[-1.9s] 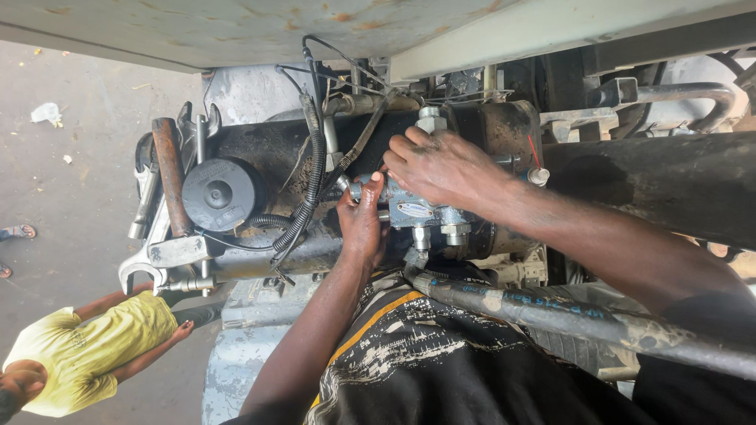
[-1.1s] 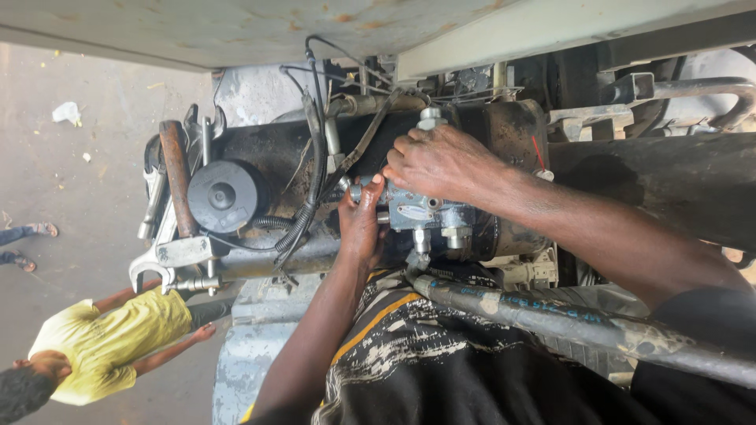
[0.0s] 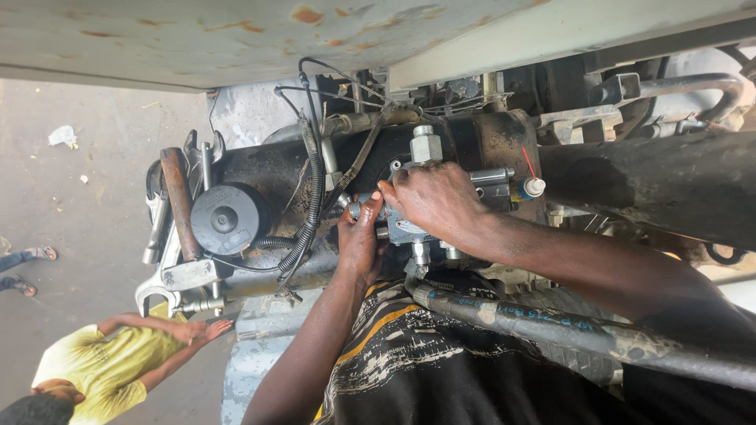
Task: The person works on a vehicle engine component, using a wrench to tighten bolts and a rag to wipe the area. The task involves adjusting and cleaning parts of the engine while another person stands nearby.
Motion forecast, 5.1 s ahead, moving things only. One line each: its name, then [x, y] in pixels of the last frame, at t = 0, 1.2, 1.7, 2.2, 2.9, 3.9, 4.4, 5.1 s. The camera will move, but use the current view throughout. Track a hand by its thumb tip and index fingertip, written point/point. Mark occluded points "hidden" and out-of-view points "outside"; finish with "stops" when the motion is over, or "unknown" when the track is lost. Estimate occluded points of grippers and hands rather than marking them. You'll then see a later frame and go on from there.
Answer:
long steel bolt: [382, 233] [375, 219] [453, 196] [432, 209] [431, 224] hidden hidden hidden
left hand: [375, 192]/[378, 203] [341, 167]/[401, 163] [393, 179]/[410, 161] [415, 257]/[364, 193] [436, 232]/[430, 216] [431, 229]/[440, 213] [386, 210]/[373, 184] [408, 191]/[389, 177]
right hand: [387, 194]/[412, 190] [401, 274]/[393, 218] [471, 203]/[460, 195] [444, 205]/[434, 194] [466, 204]/[464, 204] [463, 203]/[458, 191] [440, 232]/[426, 214] [424, 230]/[447, 211]

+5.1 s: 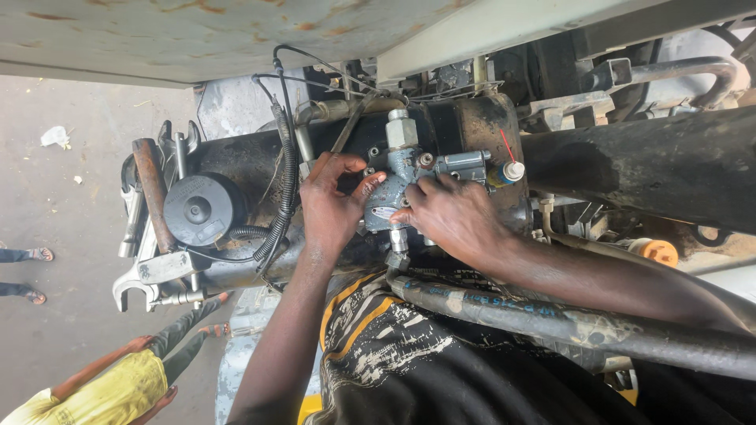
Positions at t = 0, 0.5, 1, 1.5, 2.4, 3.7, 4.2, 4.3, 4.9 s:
left hand: [382, 180]/[363, 166] [360, 175]/[356, 163] [359, 187]/[372, 157] [362, 177]/[361, 160] [354, 181]/[372, 160] [377, 149]/[392, 120] [98, 162]/[83, 170] [99, 167]/[90, 175] [80, 241]/[68, 255]
right hand: [401, 219]/[423, 199] [395, 212]/[418, 197] [389, 214]/[412, 197] [390, 213]/[416, 198] [404, 205]/[417, 192] [427, 167]/[439, 147] [397, 169]/[429, 161] [388, 165]/[415, 156] [391, 163]/[411, 149]

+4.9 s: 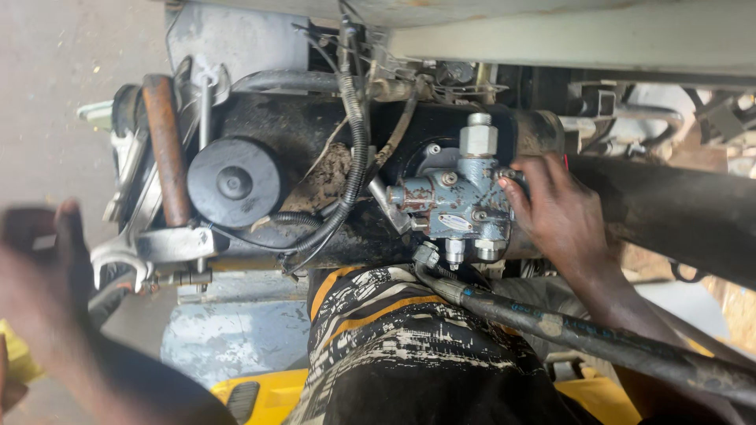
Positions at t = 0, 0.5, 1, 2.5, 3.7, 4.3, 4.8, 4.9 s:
steel sliding T-handle socket wrench: [204, 116] [204, 116] [220, 275] [234, 277] [229, 278] [203, 342] [208, 257] [227, 262]
hammer with rusty brown handle: [169, 168] [169, 168] [169, 168] [169, 168] [139, 206] [177, 189] stops
left hand: [85, 216]/[63, 232] [239, 294]/[216, 272] [234, 286]/[214, 275] [242, 265]/[205, 276] [242, 304]/[241, 312] [168, 360]/[159, 354] [159, 338]/[161, 317] [167, 346]/[178, 318]
right hand: [502, 185]/[523, 174] [496, 162]/[520, 165] [418, 180]/[438, 178] [233, 108]/[200, 96] [130, 147]/[141, 153] [169, 147]/[157, 144] [183, 141]/[147, 138] [197, 144]/[164, 136]

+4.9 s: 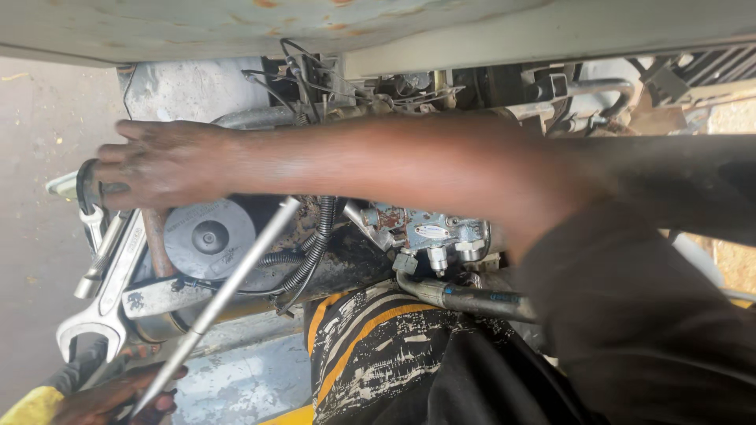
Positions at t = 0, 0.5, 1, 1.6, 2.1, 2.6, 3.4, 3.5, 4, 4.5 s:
steel sliding T-handle socket wrench: [219, 303] [496, 221] [588, 124] [513, 154] [500, 151] [493, 162] [533, 182] [510, 170] [516, 179] [529, 212]
hammer with rusty brown handle: [156, 240] [149, 218] stops
left hand: [170, 398]/[177, 368] [443, 268]/[488, 217] [640, 110]/[615, 123] [521, 129]/[513, 144] [536, 137]/[521, 146] [525, 146]/[516, 156] [534, 210]/[536, 184] [528, 203]/[528, 183] [530, 164]/[528, 160] [568, 194]/[544, 154]
right hand: [166, 196]/[132, 195] [589, 216]/[574, 197] [676, 193]/[691, 142] [593, 245]/[606, 226] [584, 168]/[581, 141] [584, 181]/[565, 152] [588, 199]/[598, 165] [574, 222]/[569, 194] [594, 246]/[586, 200] [536, 275]/[513, 268]

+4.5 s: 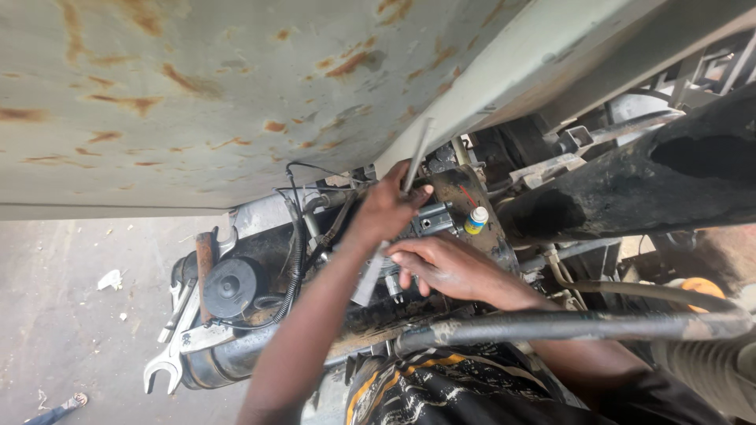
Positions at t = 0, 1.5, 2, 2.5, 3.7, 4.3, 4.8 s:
steel sliding T-handle socket wrench: [396, 210] [400, 202] [388, 193] [418, 183] [393, 196] stops
left hand: [429, 190]/[414, 168] [422, 207]/[423, 195] [388, 158]/[404, 184] [420, 210]/[436, 179] [322, 203]/[331, 195] [378, 224]/[379, 207] [391, 223]/[390, 218]
right hand: [403, 257]/[396, 259] [435, 246]/[435, 241] [444, 220]/[456, 211] [428, 205]/[428, 202] [374, 191]/[383, 191] [381, 202]/[390, 198] [373, 193]/[398, 197]

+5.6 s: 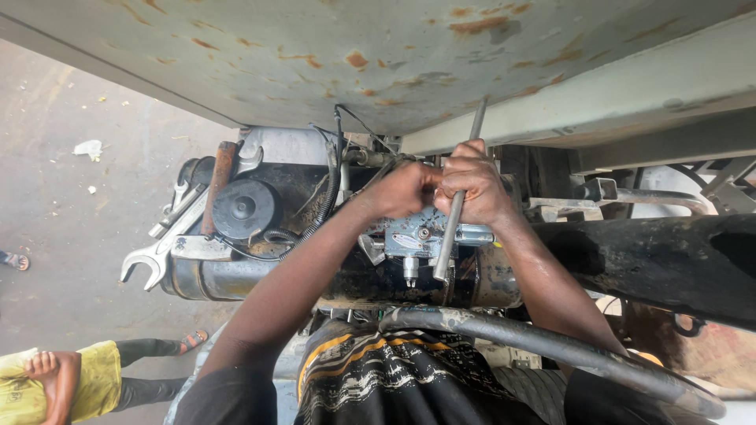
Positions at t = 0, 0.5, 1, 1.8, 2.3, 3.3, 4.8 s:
steel sliding T-handle socket wrench: [459, 191] [464, 187] [467, 182] [462, 142] [400, 171] [391, 179] [388, 182]
thick black hydraulic hose: [553, 345] [553, 345] [553, 345] [553, 345] [553, 345] [553, 345] [719, 315]
left hand: [432, 206]/[446, 190] [477, 199]/[505, 173] [482, 194]/[489, 170] [455, 161]/[460, 159] [410, 180]/[398, 174] [421, 191]/[418, 178] [418, 192]/[431, 183]
right hand: [441, 196]/[457, 200] [519, 190]/[524, 184] [485, 224]/[474, 213] [494, 203]/[486, 173] [466, 188]/[455, 172] [458, 225]/[450, 211] [729, 319]/[709, 327]

